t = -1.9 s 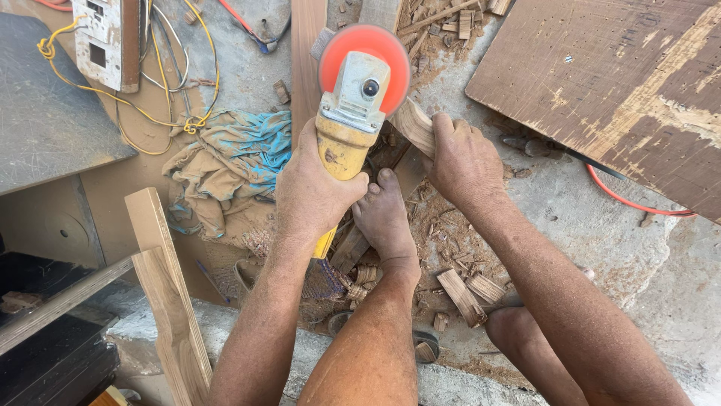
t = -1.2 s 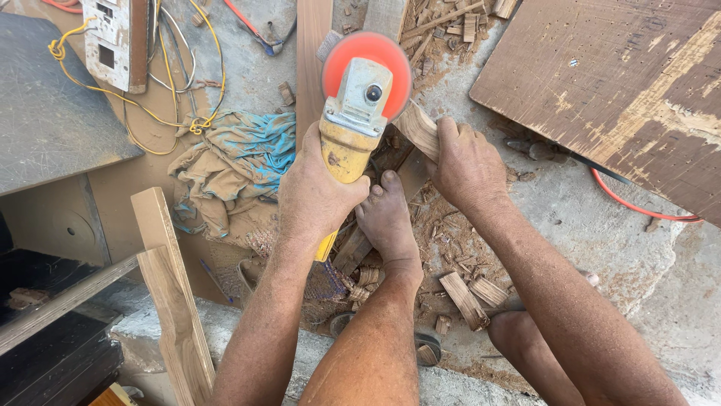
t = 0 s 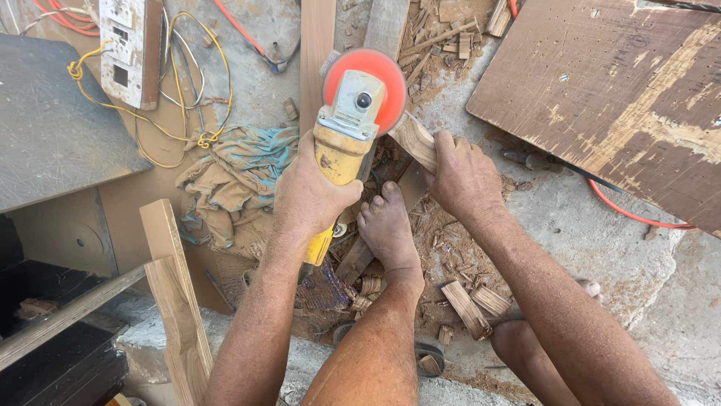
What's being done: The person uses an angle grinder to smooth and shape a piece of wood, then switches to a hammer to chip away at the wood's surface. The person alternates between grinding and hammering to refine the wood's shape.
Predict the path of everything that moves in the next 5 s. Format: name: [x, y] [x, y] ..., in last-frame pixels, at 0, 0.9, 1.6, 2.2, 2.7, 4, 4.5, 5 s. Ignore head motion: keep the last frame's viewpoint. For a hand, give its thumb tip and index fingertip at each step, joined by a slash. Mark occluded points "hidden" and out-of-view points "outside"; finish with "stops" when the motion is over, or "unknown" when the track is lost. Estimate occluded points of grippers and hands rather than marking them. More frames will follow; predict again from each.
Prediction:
yellow angle grinder: [346, 141] [346, 140] [327, 132] [335, 129] [326, 132] [336, 145] [296, 109] [314, 128]
curved carved wood piece: [419, 142] [418, 145] [409, 136] [413, 133] [410, 130] [403, 145] [387, 114] [402, 121]
left hand: [354, 182]/[313, 127] [354, 177]/[315, 126] [339, 172]/[297, 117] [339, 177]/[302, 122] [333, 175]/[297, 122] [345, 184]/[302, 129] [311, 142]/[261, 94] [334, 162]/[291, 115]

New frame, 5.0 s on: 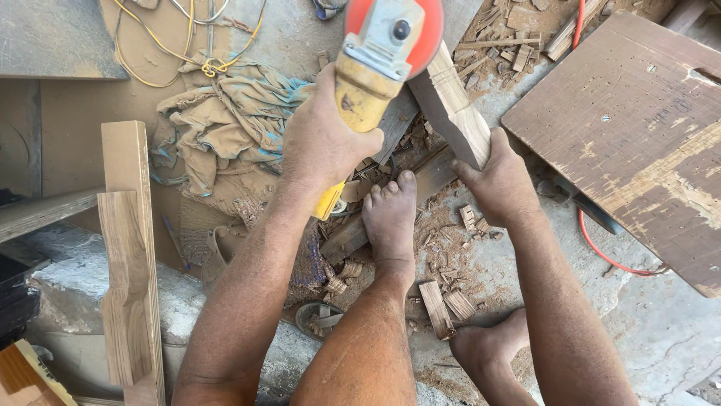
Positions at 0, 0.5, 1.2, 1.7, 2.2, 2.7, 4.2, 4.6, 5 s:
yellow angle grinder: [366, 88] [327, 95] [333, 97] [324, 94] [310, 84] [297, 107] [300, 136] [294, 146] [296, 144]
curved carved wood piece: [455, 111] [461, 107] [458, 108] [472, 94] [472, 94] [472, 94] [489, 94] [493, 104] [501, 122]
left hand: [377, 132]/[344, 65] [354, 134]/[324, 85] [362, 133]/[331, 84] [346, 125]/[336, 87] [321, 114]/[335, 88] [298, 128]/[324, 105] [302, 162]/[324, 161] [285, 178]/[305, 191] [303, 193]/[291, 193]
right hand: [454, 166]/[484, 143] [459, 158]/[458, 152] [454, 158]/[451, 151] [430, 195]/[443, 172] [347, 227]/[368, 175] [358, 257]/[354, 178] [480, 173]/[526, 140] [484, 189]/[528, 151] [486, 203]/[529, 173]

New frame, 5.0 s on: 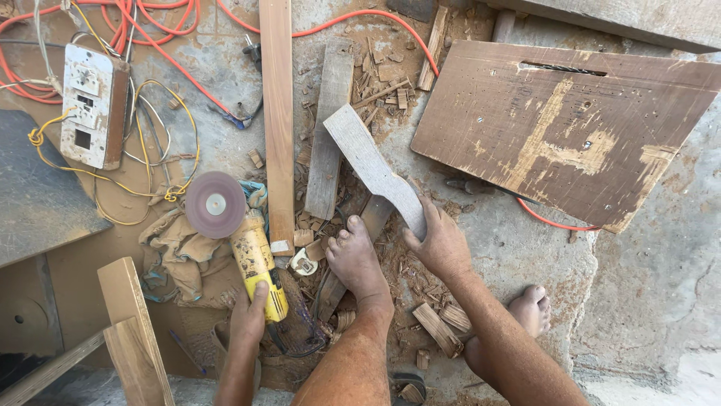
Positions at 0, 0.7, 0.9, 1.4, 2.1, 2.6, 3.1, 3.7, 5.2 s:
curved carved wood piece: [377, 171] [374, 186] [375, 189] [377, 187] [354, 206] [356, 209] [359, 214] [355, 215] [458, 141]
left hand: [261, 280]/[258, 284] [293, 300]/[280, 299] [341, 285]/[333, 273] [382, 267]/[374, 255] [381, 269]/[372, 258] [383, 270]/[374, 258] [384, 270]/[375, 259] [382, 271]/[373, 260] [386, 272]/[380, 264]
right hand: [403, 233]/[426, 197] [407, 246]/[423, 205] [408, 252]/[425, 206] [408, 251]/[428, 207] [407, 257]/[395, 230] [403, 259]/[390, 235] [405, 259]/[386, 239] [400, 266]/[400, 231] [536, 106]/[502, 121]

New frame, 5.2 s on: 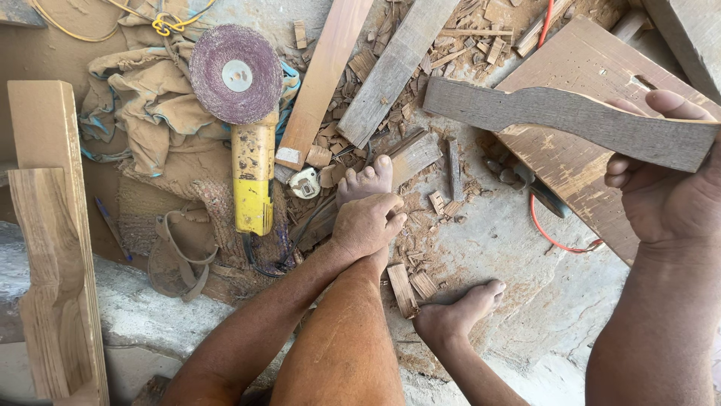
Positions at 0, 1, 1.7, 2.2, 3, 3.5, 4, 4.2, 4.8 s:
curved carved wood piece: [575, 120] [562, 137] [463, 173] [465, 183] [476, 166] [432, 143] [429, 143] [430, 144] [434, 140]
wooden-handled adze hammer: hidden hidden hidden hidden [482, 46] [340, 127] [353, 110] [362, 110] [366, 113]
left hand: [405, 219]/[399, 207] [405, 218]/[399, 205] [405, 210]/[398, 196] [489, 130]/[490, 127] [491, 74]/[484, 53] [354, 156]/[342, 113] [367, 130]/[350, 86] [373, 130]/[356, 80] [377, 130]/[363, 77]
right hand: outside/[650, 125] [718, 177]/[639, 172] [450, 241]/[486, 220] [468, 240]/[494, 213] [482, 222]/[511, 197] [459, 193]/[485, 154] [461, 188]/[482, 157] [464, 187]/[482, 154] [469, 183]/[487, 152]

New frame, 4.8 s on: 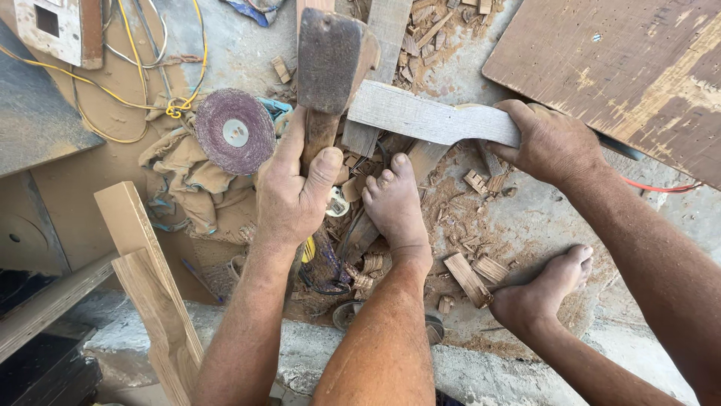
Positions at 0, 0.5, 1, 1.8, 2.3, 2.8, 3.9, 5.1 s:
curved carved wood piece: [437, 120] [440, 113] [433, 141] [429, 119] [429, 112] [438, 105] [450, 56] [500, 188]
wooden-handled adze hammer: [321, 135] [323, 131] [321, 155] [313, 168] [324, 180] [333, 183] [331, 178] [328, 188]
weathered grey plank: [386, 39] [386, 39] [386, 39] [386, 39] [386, 39] [386, 39] [379, 66] [385, 24]
left hand: [335, 149]/[309, 101] [334, 154]/[316, 105] [335, 157]/[313, 104] [324, 166]/[307, 126] [335, 185]/[315, 147] [345, 181]/[328, 151] [341, 189]/[325, 161] [342, 191]/[324, 154]
right hand: [490, 152]/[502, 111] [490, 147]/[508, 112] [477, 177]/[494, 128] [465, 177]/[475, 118] [461, 177]/[480, 118] [470, 163]/[478, 119] outside [472, 183]/[513, 139]

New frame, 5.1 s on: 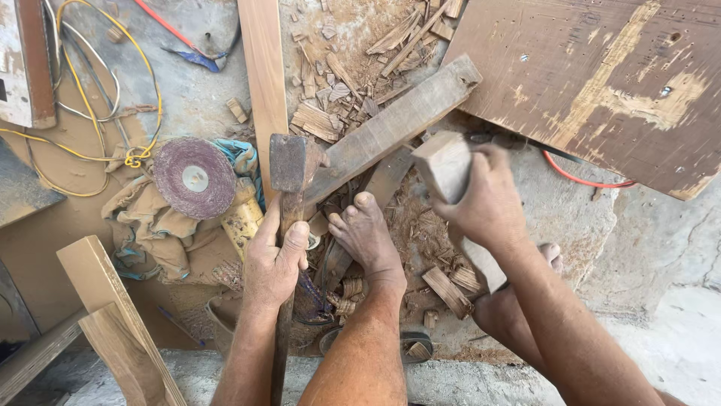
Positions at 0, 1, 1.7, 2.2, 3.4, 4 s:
curved carved wood piece: [460, 203] [480, 194] [469, 194] [463, 179] [455, 167] [455, 186]
wooden-handled adze hammer: [291, 220] [310, 215] [340, 207] [350, 207] [367, 194] [361, 191]
left hand: [304, 222]/[285, 186] [326, 220]/[305, 181] [357, 219]/[340, 178] [371, 215]/[349, 173] [383, 197]/[365, 161] [377, 200]/[360, 165]
right hand: [433, 201]/[467, 155] [445, 186]/[472, 118] [457, 214]/[471, 163] [438, 190]/[452, 141] [437, 199]/[471, 145] [448, 207]/[447, 179]

